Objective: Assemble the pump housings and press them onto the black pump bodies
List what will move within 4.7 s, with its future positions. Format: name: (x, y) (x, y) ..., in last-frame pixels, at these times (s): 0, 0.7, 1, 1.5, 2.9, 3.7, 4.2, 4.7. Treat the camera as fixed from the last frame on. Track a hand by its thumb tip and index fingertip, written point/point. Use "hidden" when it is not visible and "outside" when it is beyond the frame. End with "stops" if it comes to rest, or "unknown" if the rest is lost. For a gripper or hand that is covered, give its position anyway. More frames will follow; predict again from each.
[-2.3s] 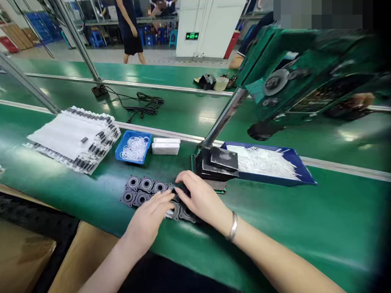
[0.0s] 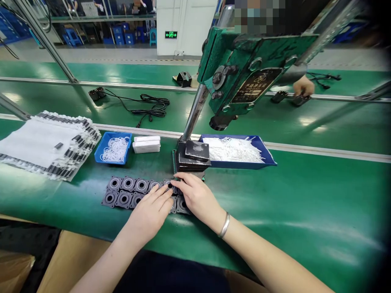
bunch of white O-rings: hidden (164, 204) (162, 204) hidden hidden (96, 226) (105, 229) (92, 230)
left hand: (168, 206)/(174, 202) (162, 204)/(171, 199) (157, 201)/(169, 194) (184, 206)/(190, 204) (100, 226)/(110, 216) (90, 226)/(101, 212) (106, 225)/(110, 213) (92, 227)/(101, 212)
right hand: (184, 185)/(171, 183) (173, 199)/(176, 204) (189, 183)/(190, 190) (186, 180)/(187, 178) (108, 196)/(111, 197) (114, 199)/(107, 195) (104, 224)/(108, 223) (117, 199)/(122, 203)

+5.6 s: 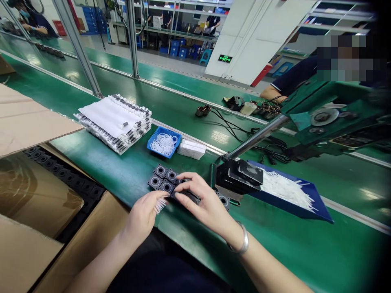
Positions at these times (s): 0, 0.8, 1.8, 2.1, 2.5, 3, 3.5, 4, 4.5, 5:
bunch of white O-rings: (159, 205) (164, 211) hidden hidden (181, 215) (173, 214) (181, 218) (189, 223) (198, 232) (192, 225)
white O-ring: hidden (177, 203) (179, 194) stops
left hand: (154, 201)/(168, 195) (161, 208)/(175, 200) (174, 211)/(183, 207) (173, 210)/(183, 206) (181, 208)/(190, 204) (175, 208)/(187, 200) (189, 222)/(199, 217) (184, 214)/(202, 209) (203, 226)/(213, 219) (199, 216)/(207, 209)
right hand: (176, 196)/(174, 192) (183, 197)/(184, 201) (191, 192)/(180, 188) (197, 200)/(186, 196) (193, 212)/(194, 214) (201, 203)/(201, 208) (207, 200)/(198, 196) (218, 211)/(213, 205) (218, 225)/(220, 229) (219, 216)/(221, 221)

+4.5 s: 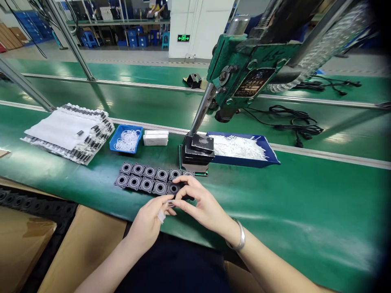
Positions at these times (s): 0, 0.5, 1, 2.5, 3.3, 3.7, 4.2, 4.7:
bunch of white O-rings: (162, 214) (155, 210) hidden (176, 207) (170, 197) (123, 136) hidden hidden
white impeller rotor: (80, 133) (80, 133) (80, 133) (80, 133) (80, 133) (83, 134) (88, 136) (94, 138)
white O-ring: (171, 203) (171, 197) (174, 189) stops
left hand: (165, 207)/(174, 198) (160, 199)/(168, 191) (169, 208)/(179, 201) (171, 201)/(186, 194) (164, 190)/(177, 187) (128, 134)/(125, 133) (94, 127)/(88, 122) (93, 134)/(95, 134)
right hand: (175, 202)/(177, 205) (174, 193)/(178, 198) (178, 184)/(181, 186) (194, 187)/(194, 191) (217, 178)/(209, 173) (204, 183)/(196, 185) unknown

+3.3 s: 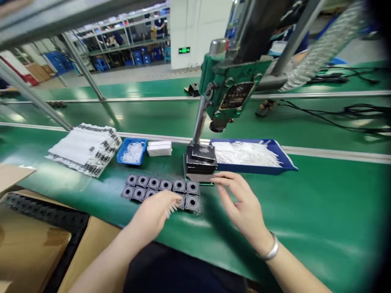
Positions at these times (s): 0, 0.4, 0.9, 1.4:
bunch of white O-rings: (171, 209) (128, 150) hidden hidden
white impeller rotor: (92, 148) (95, 150) (99, 152) (103, 154)
left hand: (165, 202)/(178, 198) (132, 148)/(129, 146) (102, 144)/(97, 139) (100, 150)/(102, 150)
right hand: (217, 188)/(208, 183) (206, 194)/(198, 195) unknown

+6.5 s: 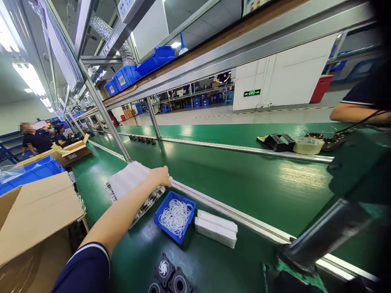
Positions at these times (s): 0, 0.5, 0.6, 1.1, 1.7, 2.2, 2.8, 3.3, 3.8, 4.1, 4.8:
cluster of white impeller rotors: (166, 179) (151, 172) (149, 174) (164, 273) outside outside outside hidden hidden hidden outside
left hand: (171, 174)/(168, 171) (147, 163)/(153, 166) (143, 166)/(151, 165) (137, 258)/(159, 228) outside outside outside unknown

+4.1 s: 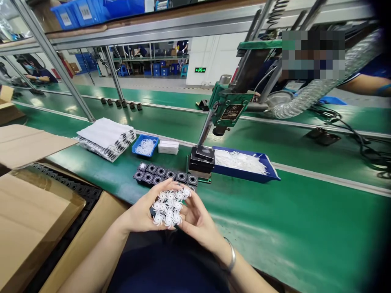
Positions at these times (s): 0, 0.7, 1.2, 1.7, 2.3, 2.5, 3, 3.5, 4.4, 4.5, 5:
cluster of white impeller rotors: (169, 208) (149, 198) (142, 205) (138, 204) (135, 205) (134, 206) (130, 202) (126, 206) (133, 202) (134, 202) (138, 204)
white impeller rotor: hidden hidden hidden hidden hidden hidden (145, 194) (151, 167) stops
white impeller rotor: hidden hidden hidden hidden hidden hidden hidden hidden (153, 190) (164, 178) (157, 170)
left hand: (170, 228)/(172, 180) (150, 209)/(147, 175) (133, 204)/(148, 183) (129, 201)/(144, 188) (131, 202)/(140, 190) (131, 204)/(139, 190) (122, 198)/(134, 188) (114, 201)/(130, 190) (125, 200)/(137, 185) (126, 200)/(138, 184) (130, 195)/(143, 189)
right hand: (178, 221)/(182, 185) (163, 211)/(165, 188) (151, 195)/(151, 193) (144, 194)/(149, 194) (143, 195)/(147, 194) (144, 197)/(146, 195) (142, 193)/(143, 191) (149, 167)/(150, 165) (153, 189)/(156, 187) (161, 177)/(162, 175) (154, 178)/(150, 169)

